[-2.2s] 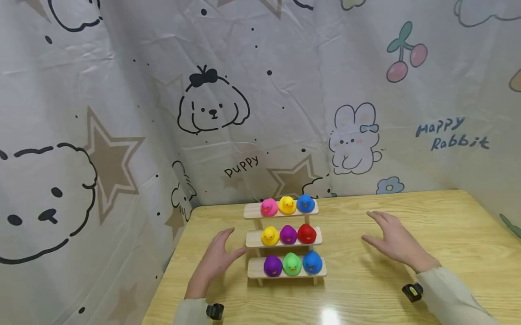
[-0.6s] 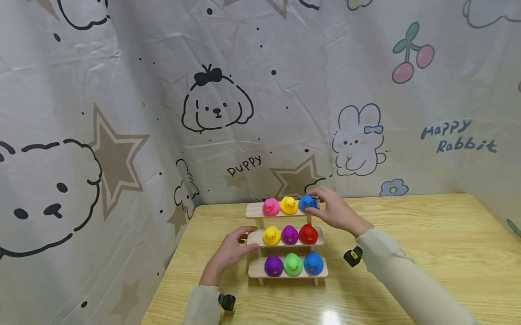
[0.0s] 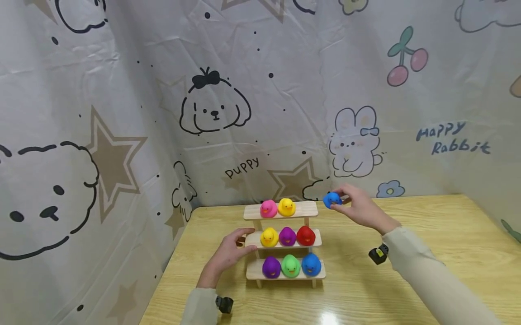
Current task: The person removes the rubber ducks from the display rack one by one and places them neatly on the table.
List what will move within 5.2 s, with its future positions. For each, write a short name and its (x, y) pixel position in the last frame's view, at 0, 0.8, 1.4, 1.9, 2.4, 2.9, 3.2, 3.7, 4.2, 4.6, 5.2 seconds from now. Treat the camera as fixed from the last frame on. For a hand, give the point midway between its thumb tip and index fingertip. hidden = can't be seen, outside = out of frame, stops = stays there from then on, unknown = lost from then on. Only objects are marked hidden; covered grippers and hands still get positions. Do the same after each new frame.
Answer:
blue rubber duck: (332, 200) (349, 223) (349, 232) (347, 235) stops
red rubber duck: (305, 237) (305, 237) (305, 237) (305, 237) (305, 237) (305, 237) (305, 237) (306, 236) (315, 232) (341, 225) (366, 230)
right hand: (327, 201) (344, 223) (344, 231) (344, 235) (344, 229) (327, 230) (313, 233) (302, 236) (311, 233) (335, 226) (360, 230)

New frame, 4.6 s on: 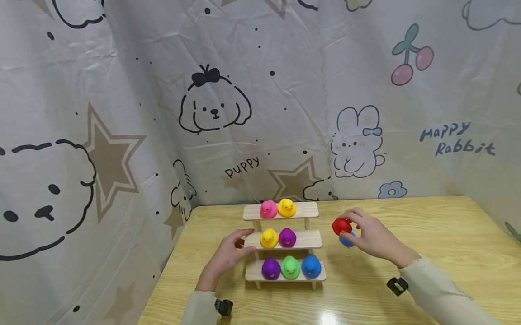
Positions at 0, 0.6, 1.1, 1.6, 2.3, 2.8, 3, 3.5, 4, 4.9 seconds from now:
red rubber duck: (342, 227) (367, 231) (371, 236) (368, 237) stops
right hand: (336, 227) (362, 231) (366, 235) (363, 235) (363, 236) (364, 234) (363, 233) (341, 244) (318, 262) (306, 267)

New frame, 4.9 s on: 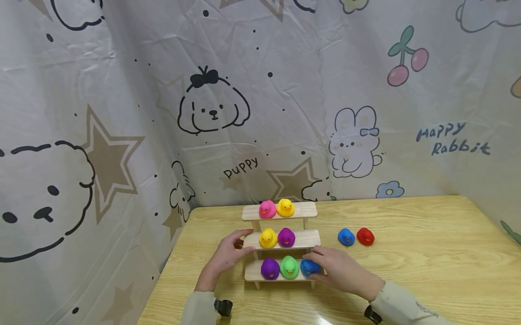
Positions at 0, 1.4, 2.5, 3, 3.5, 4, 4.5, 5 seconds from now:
blue rubber duck: (310, 267) (348, 250) (381, 236) (387, 236) stops
right hand: (305, 267) (344, 248) (375, 233) (380, 234) (380, 235) (381, 234) (378, 231) (358, 223)

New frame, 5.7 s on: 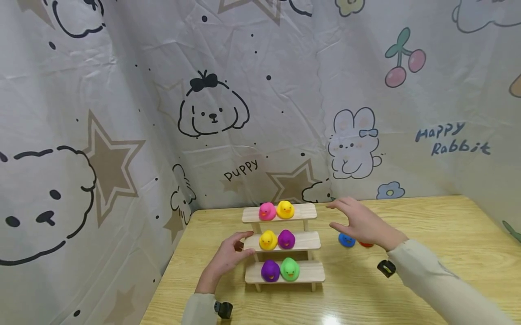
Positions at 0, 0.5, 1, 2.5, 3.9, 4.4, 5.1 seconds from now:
yellow rubber duck: (285, 209) (285, 209) (285, 209) (297, 209) (365, 240) (359, 256) (354, 261)
right hand: (325, 215) (302, 212) (288, 207) (294, 208) (359, 240) (354, 255) (350, 258)

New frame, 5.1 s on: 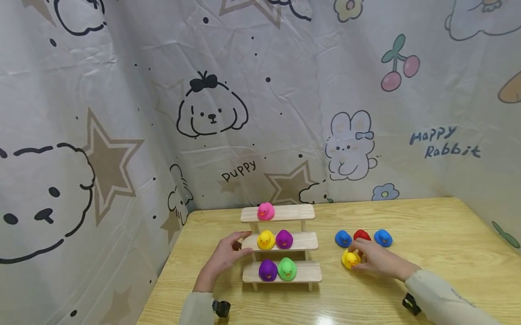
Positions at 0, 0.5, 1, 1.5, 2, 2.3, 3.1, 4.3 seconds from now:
magenta-purple rubber duck: (284, 239) (284, 239) (284, 239) (284, 239) (284, 239) (284, 239) (284, 240) (322, 232)
right hand: (346, 258) (346, 260) (347, 260) (338, 248) (307, 238) (291, 236) (279, 239) (319, 234)

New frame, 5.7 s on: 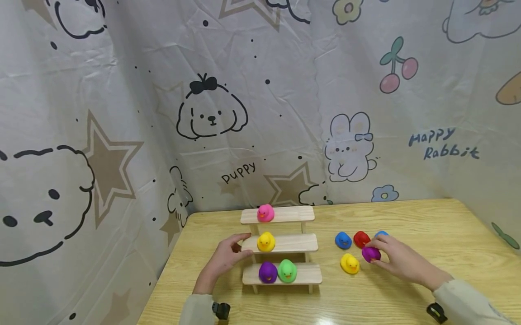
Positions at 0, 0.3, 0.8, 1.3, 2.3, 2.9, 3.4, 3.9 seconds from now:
right hand: (365, 254) (366, 259) (365, 261) (364, 261) (362, 261) (337, 263) (312, 267) (287, 270)

